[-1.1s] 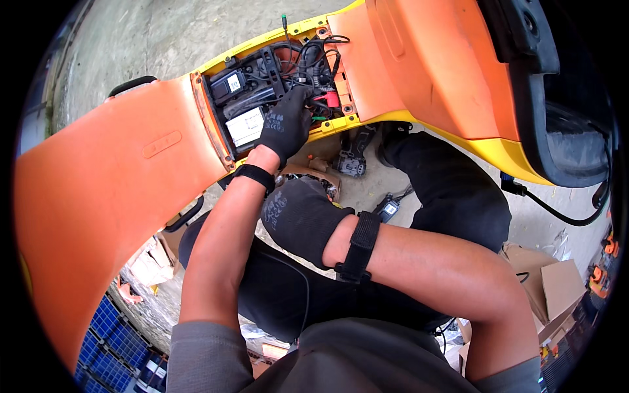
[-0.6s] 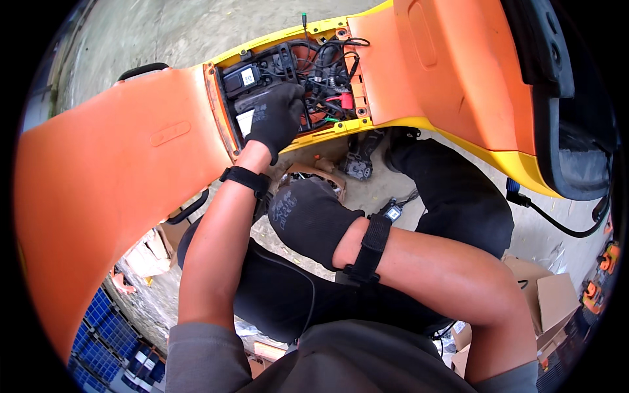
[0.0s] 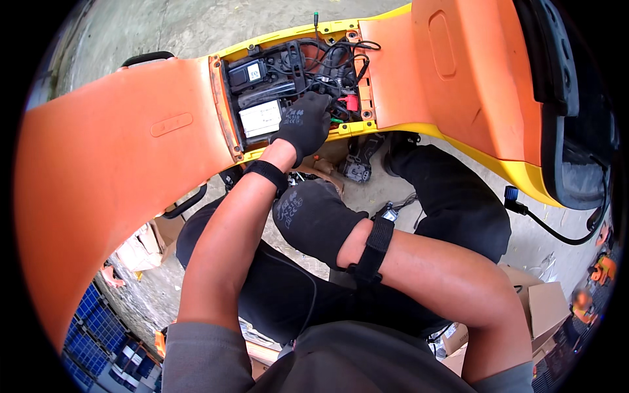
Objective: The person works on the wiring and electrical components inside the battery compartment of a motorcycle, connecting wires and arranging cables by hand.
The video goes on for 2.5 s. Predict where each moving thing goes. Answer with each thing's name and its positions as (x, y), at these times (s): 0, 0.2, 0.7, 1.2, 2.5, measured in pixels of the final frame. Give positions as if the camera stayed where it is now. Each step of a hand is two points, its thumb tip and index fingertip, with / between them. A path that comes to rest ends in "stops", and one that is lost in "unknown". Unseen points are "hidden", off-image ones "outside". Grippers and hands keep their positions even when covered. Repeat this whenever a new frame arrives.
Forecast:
left hand: (326, 115)/(328, 102) (330, 110)/(325, 102) (320, 89)/(317, 94) (311, 80)/(310, 82) (335, 85)/(329, 89)
right hand: (293, 217)/(293, 216) (297, 209)/(297, 207) (297, 204)/(298, 202) (292, 206)/(294, 204) (295, 205)/(298, 208)

